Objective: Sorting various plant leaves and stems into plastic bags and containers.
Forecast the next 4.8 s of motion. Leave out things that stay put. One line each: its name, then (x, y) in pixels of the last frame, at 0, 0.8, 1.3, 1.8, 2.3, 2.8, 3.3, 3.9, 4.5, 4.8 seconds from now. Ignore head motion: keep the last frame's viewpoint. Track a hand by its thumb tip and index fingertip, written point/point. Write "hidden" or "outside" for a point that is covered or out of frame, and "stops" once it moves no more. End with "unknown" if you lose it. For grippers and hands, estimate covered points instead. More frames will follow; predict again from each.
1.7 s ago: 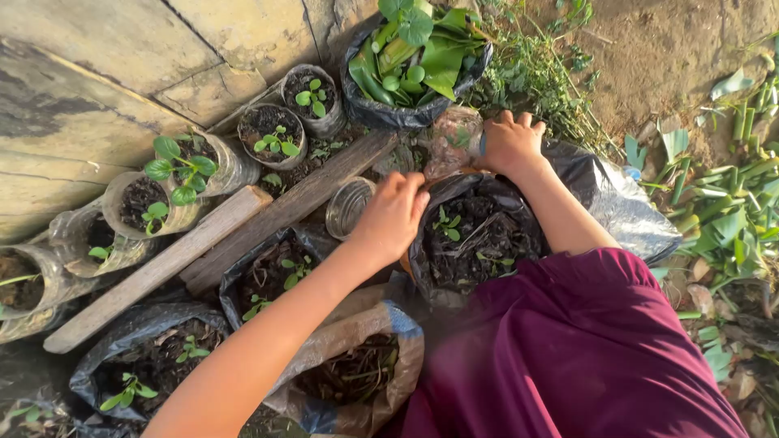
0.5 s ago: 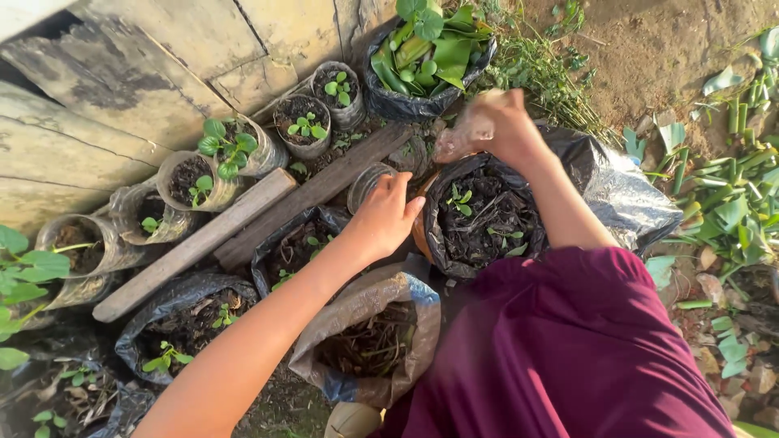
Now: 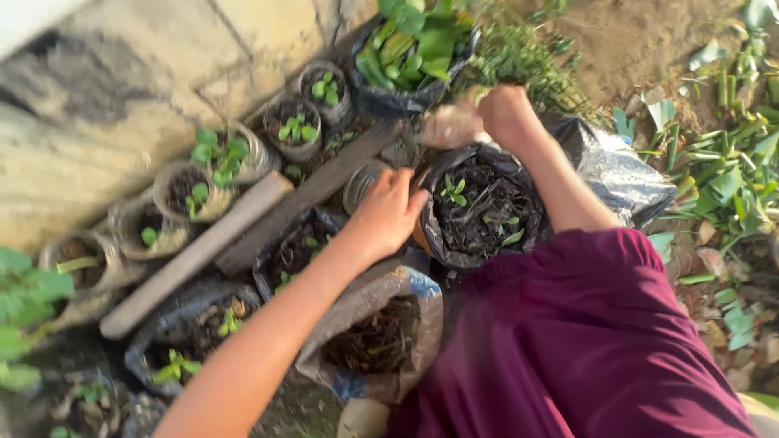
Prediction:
small clear plastic bag of brownish material: (450, 124) (695, 116) outside outside outside outside outside stops
short tapered green stem piece: hidden hidden (544, 427) (544, 427) (544, 427) (544, 427) (544, 427) (544, 427) outside outside
bright green cut stalk: hidden hidden (519, 412) (519, 412) (519, 412) (519, 412) (519, 412) (519, 412) (519, 412) (562, 433)
left hand: (424, 195)/(407, 173) outside unknown
right hand: (491, 110)/(485, 120) outside outside outside outside outside outside outside outside outside

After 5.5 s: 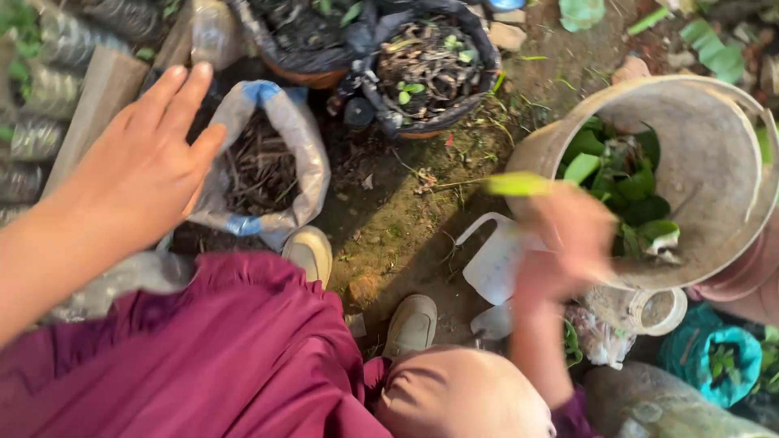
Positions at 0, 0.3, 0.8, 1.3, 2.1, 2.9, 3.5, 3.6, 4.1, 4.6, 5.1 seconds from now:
beige and blue plastic grow bag: (262, 164) (262, 164) (272, 148) (282, 171) (294, 173) (313, 176) (280, 194) (280, 192) (320, 183) (326, 178) (329, 180)
clump of dried stems and compost: (259, 168) (259, 168) (259, 168) (258, 181) (271, 194) (299, 183) (257, 209) (258, 204) (303, 188) (288, 178) (332, 176)
left hand: (190, 170)/(211, 128) (190, 241)/(181, 194) (258, 174)/(221, 174) (253, 184)/(249, 170) (256, 166)/(262, 159) (272, 287)/(269, 250) (257, 264)/(246, 250) (253, 233)/(226, 222) (277, 219)/(257, 195) (281, 216)/(270, 203) (270, 221)/(246, 194)
right hand: (531, 205)/(533, 192) (614, 177)/(666, 150) (294, 116)/(303, 47) (283, 145)/(286, 134) (302, 151)/(306, 145) (332, 143)/(342, 138) (311, 146)/(308, 144) (308, 147)/(303, 143) (377, 146)/(379, 132) (316, 181)/(317, 170) (303, 212)/(290, 198)

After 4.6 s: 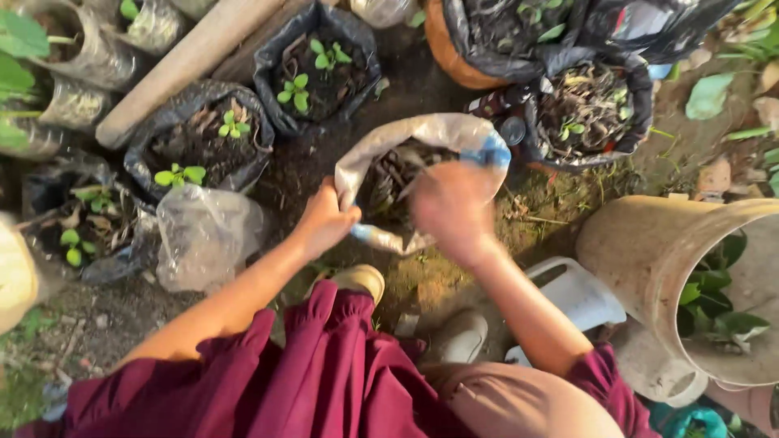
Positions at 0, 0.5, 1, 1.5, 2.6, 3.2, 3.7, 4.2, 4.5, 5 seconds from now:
beige and blue plastic grow bag: (411, 183) (421, 189) (426, 174) (420, 177) (430, 178) (417, 184) (421, 184) (419, 177) (420, 177) (410, 177)
clump of dried stems and compost: (396, 180) (426, 185) (423, 170) (422, 174) (387, 181) (401, 190) (405, 183) stops
left hand: (354, 211)/(340, 193) (347, 217)/(331, 180) (355, 218)/(337, 168) (364, 206)/(338, 165) (349, 196)/(348, 157) (345, 190)/(337, 157) (353, 204)/(344, 163) (340, 205)/(343, 158) (344, 205)/(340, 159) (343, 203)/(342, 199)
right hand: (427, 192)/(432, 181) (378, 212)/(365, 193) (441, 187)/(429, 154) (440, 187)/(434, 153) (387, 210)/(390, 161) (430, 201)/(418, 175) (432, 211)/(415, 163) (454, 182)/(450, 161) (407, 193)/(417, 155) (497, 152)/(498, 149)

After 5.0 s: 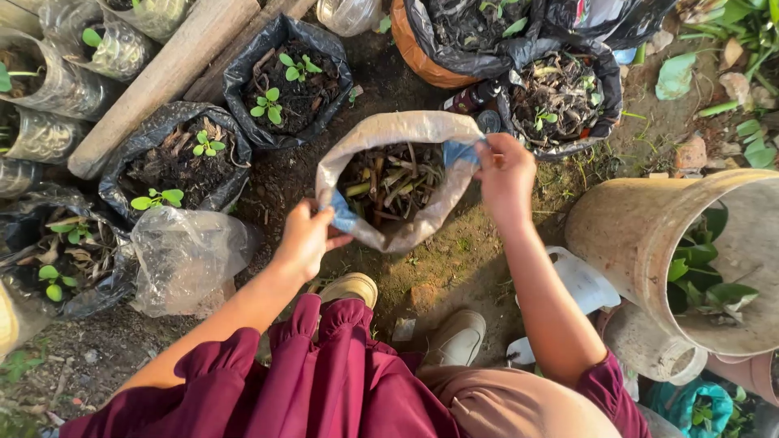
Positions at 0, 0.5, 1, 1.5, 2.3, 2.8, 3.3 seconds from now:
beige and blue plastic grow bag: (396, 180) (400, 191) (396, 197) (400, 203) (398, 212) (386, 199) (386, 199)
clump of dried stems and compost: (389, 184) (403, 200) (394, 202) (399, 204) (401, 213) (405, 196) (405, 196)
bunch of broad green leaves: (700, 268) (700, 268) (700, 268) (700, 268) (700, 268) (700, 268) (670, 228)
left hand: (331, 211)/(330, 207) (307, 209)/(321, 198) (308, 214)/(316, 209) (353, 171)/(352, 172) (321, 212)/(327, 213) (335, 178)/(314, 153) (343, 189)/(319, 161)
right hand: (480, 148)/(481, 146) (491, 157)/(476, 151) (480, 154)/(475, 157) (449, 150)/(455, 157) (471, 140)/(472, 134) (686, 197)/(722, 184) (592, 224)/(637, 184)

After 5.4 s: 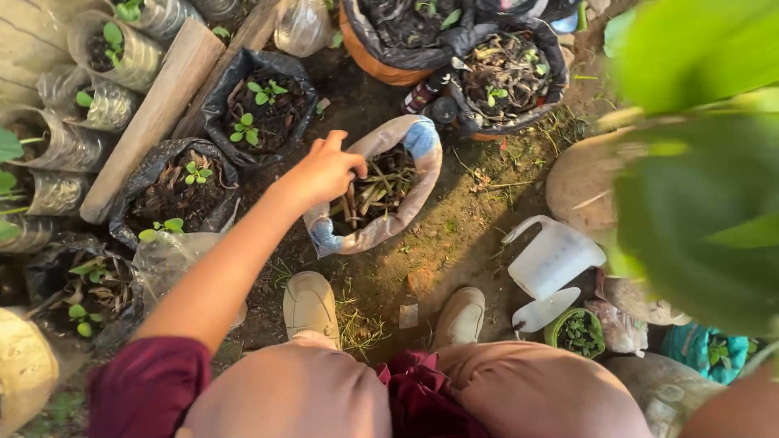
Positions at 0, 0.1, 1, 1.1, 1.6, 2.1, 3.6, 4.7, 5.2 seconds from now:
beige and blue plastic grow bag: (375, 186) (375, 186) (374, 172) (373, 172) (366, 151) (360, 158) (360, 158) (362, 176) (322, 177)
bunch of broad green leaves: hidden hidden (389, 162) (399, 161) (394, 168) (401, 170) (350, 178) (361, 164) (353, 156)
short thick green stem piece: hidden hidden hidden hidden hidden (451, 230) (451, 230) (338, 207) hidden
left hand: (351, 182)/(362, 177) (357, 184)/(370, 169) (339, 162)/(364, 129) (340, 167)/(364, 141) (395, 210)/(397, 154) (407, 203)/(420, 159) (387, 284)/(402, 269) (327, 232)/(305, 223) (301, 206)/(253, 161)

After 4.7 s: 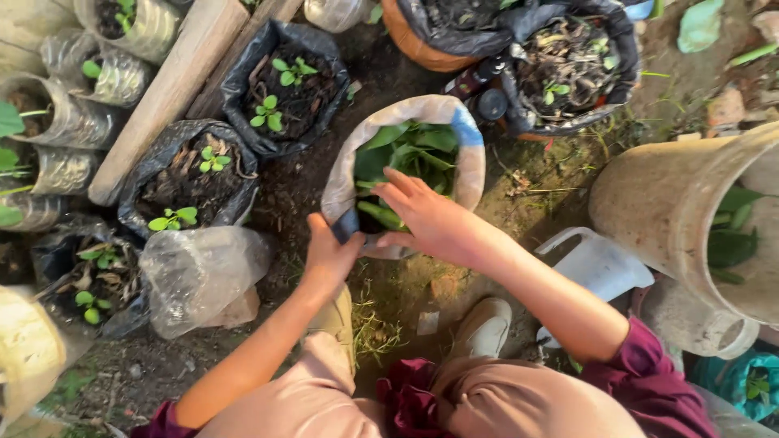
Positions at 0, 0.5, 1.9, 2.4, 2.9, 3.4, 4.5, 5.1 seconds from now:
beige and blue plastic grow bag: (404, 174) (357, 170) (357, 170) (357, 170) (383, 165) (385, 155) (388, 159) (421, 165)
bunch of green leaves and stalks: (733, 234) (733, 234) (704, 160) outside (599, 161) (370, 138) (382, 163) (392, 154)
left hand: (361, 232)/(337, 220) (339, 211)/(288, 160) (396, 195)/(364, 135) (369, 176)/(330, 120) (348, 206)/(335, 179) (345, 211)/(321, 175) (349, 210)/(336, 162) (470, 172)/(479, 118)
right hand: (387, 236)/(387, 196) (707, 166)/(733, 131) (631, 200)/(641, 148) outside (605, 198)/(583, 133) (372, 188)/(350, 170) (416, 200)/(381, 191) (762, 175)/outside

